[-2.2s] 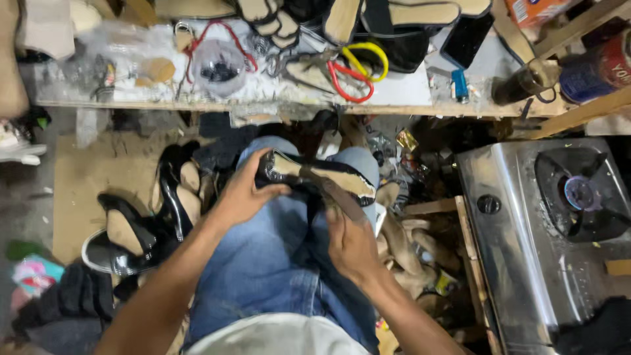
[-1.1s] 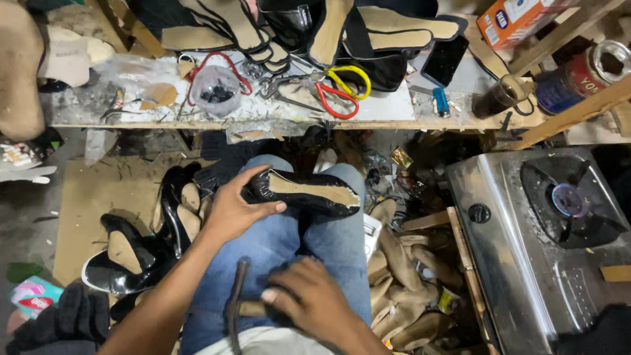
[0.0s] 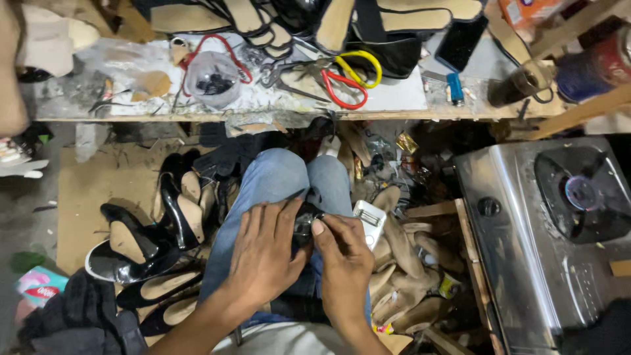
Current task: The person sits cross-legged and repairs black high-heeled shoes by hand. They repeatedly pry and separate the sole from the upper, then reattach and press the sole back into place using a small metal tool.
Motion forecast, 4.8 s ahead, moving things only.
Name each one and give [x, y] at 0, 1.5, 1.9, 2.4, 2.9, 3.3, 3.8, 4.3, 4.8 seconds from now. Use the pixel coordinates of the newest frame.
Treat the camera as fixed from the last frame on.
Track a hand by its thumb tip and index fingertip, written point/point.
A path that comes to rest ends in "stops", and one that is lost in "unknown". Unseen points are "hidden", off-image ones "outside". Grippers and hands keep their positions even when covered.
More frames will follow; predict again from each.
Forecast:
black patent shoe on a last: [304, 225] [273, 271] [276, 270] [277, 268] [271, 267] [298, 184] [314, 191] [311, 187] [310, 184]
cobbler's hammer: [239, 333] [239, 333] [239, 333] [239, 333] [239, 333] [239, 333] [251, 284] [315, 177] [308, 182]
left hand: [305, 248]/[297, 198] [269, 169]/[290, 188] [271, 169]/[293, 190] [270, 171]/[291, 195] [262, 168]/[288, 184] [255, 147]/[266, 147] [290, 201]/[278, 166] [290, 200]/[273, 161] [288, 198]/[271, 158]
right hand: [319, 229]/[319, 222] [298, 209]/[283, 193] [303, 212]/[281, 193] [302, 221]/[280, 194] [287, 216]/[273, 188] [294, 230]/[303, 191] [257, 300]/[256, 279] [317, 192]/[319, 183] [308, 199]/[316, 194]

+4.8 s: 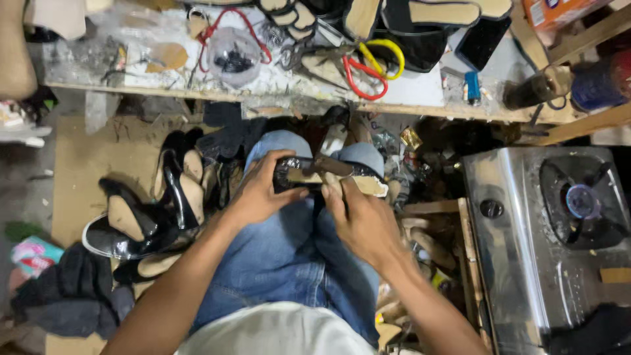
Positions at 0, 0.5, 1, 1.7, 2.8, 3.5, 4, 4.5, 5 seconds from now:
black patent shoe on a last: [328, 178] [329, 175] [331, 175] [332, 176] [309, 157] [308, 181] [328, 208] [321, 206] [312, 199]
cobbler's hammer: [332, 177] [319, 164] [311, 191] [508, 193] [277, 283] stops
metal pincers: [306, 67] [306, 67] [306, 67] [306, 67] [306, 67] [306, 67] [302, 57] [299, 46] [394, 203]
left hand: [305, 192]/[290, 150] [306, 190]/[289, 148] [307, 188]/[293, 147] [335, 203]/[334, 147] [303, 160]/[299, 143] [302, 177]/[275, 145] [301, 228]/[294, 183] [289, 218]/[287, 182] [285, 189]/[283, 169]
right hand: [330, 194]/[336, 190] [322, 174]/[330, 175] [308, 194]/[311, 175] [488, 215]/[451, 209] [358, 218]/[360, 203] [307, 117]/[309, 110] [310, 74]/[304, 45] [301, 58]/[310, 45] [384, 216]/[385, 199]

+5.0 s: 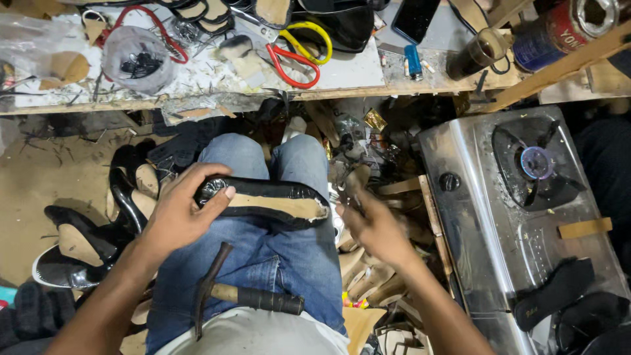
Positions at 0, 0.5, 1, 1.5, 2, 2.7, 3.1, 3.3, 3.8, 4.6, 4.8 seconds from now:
black patent shoe on a last: [263, 201] [270, 199] [257, 201] [252, 205] [251, 186] [271, 180] [269, 185] [267, 184] [264, 189] [269, 185] [261, 193]
metal pincers: [352, 192] [325, 178] [202, 48] hidden hidden [227, 60] stops
tan shank strip: hidden hidden hidden hidden outside [269, 170] [266, 181] [264, 183] [248, 183] [264, 182] [253, 211]
left hand: [231, 195]/[227, 173] [240, 188]/[235, 172] [231, 228]/[224, 176] [231, 235]/[234, 202] [221, 211]/[228, 188] [240, 186]/[236, 146] [248, 175]/[238, 157] [244, 176]/[236, 160] [246, 181]/[236, 157] [221, 178]/[213, 159] [228, 202]/[221, 166]
right hand: [340, 208]/[340, 189] [320, 190]/[323, 178] [205, 56]/[192, 30] outside outside [288, 165]/[279, 161] [287, 182]/[284, 168] [284, 186]/[308, 152] [254, 142]/[261, 121] [335, 188]/[335, 170] [311, 196]/[322, 154]

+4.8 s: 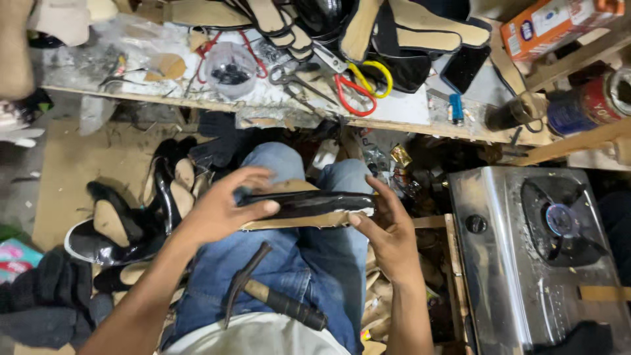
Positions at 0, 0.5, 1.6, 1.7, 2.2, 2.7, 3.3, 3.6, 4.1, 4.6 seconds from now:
black patent shoe on a last: [306, 205] [193, 169] [296, 184] [300, 184] [211, 160] [157, 184] [212, 223] [84, 255] outside [112, 301]
metal pincers: [299, 86] [290, 78] [315, 230] [318, 232] [301, 162] [298, 85] stops
tan shank strip: [296, 221] [225, 200] hidden hidden [237, 188] [214, 205] hidden hidden hidden hidden
left hand: [276, 208]/[273, 174] [223, 164]/[193, 147] [302, 161]/[316, 165] [310, 164]/[323, 165] [185, 109]/[231, 114] [106, 145]/[155, 127] [194, 183]/[241, 189] [143, 279]/[107, 237] [128, 341]/[144, 337] [150, 274]/[147, 283]
right hand: [352, 216]/[368, 180] [298, 97]/[306, 72] [311, 235]/[294, 234] [322, 234]/[303, 238] [293, 178]/[295, 169] [283, 146]/[280, 121] [237, 166]/[241, 139] [126, 179]/[125, 165] [150, 203]/[147, 200] [265, 195]/[255, 189]

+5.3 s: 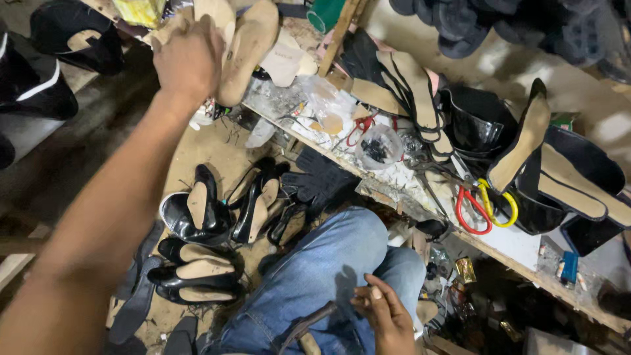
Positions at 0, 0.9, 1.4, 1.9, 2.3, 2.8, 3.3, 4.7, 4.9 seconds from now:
wooden shoe last: [212, 30] [295, 168] outside outside outside outside [379, 317] hidden [373, 269]
left hand: [232, 39]/[207, 12] [250, 181]/[253, 165] [370, 321]/[378, 311] [339, 218]/[329, 208] [328, 214]/[322, 204] [483, 347]/[480, 353] [381, 292]/[394, 327] unknown
right hand: [378, 293]/[368, 279] [328, 287]/[337, 251] outside outside outside outside [459, 293]/[450, 273] unknown

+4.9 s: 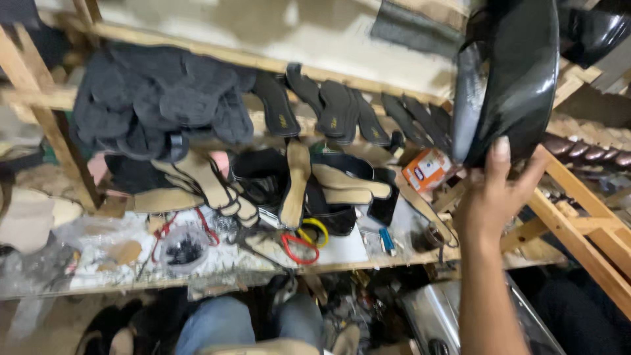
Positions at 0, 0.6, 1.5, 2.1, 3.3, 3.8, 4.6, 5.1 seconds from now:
wooden shoe last: [261, 349] outside outside outside outside outside outside outside
black patent shoe upper with white edge: [508, 84] [347, 330] outside [534, 326] outside outside outside outside
left hand: [159, 350]/[141, 319] [320, 295]/[333, 297] outside/[215, 340] outside/[196, 343] outside/[264, 347] outside outside outside
right hand: [502, 146]/[527, 134] outside outside outside [338, 343]/[329, 324] outside/[316, 352] outside outside

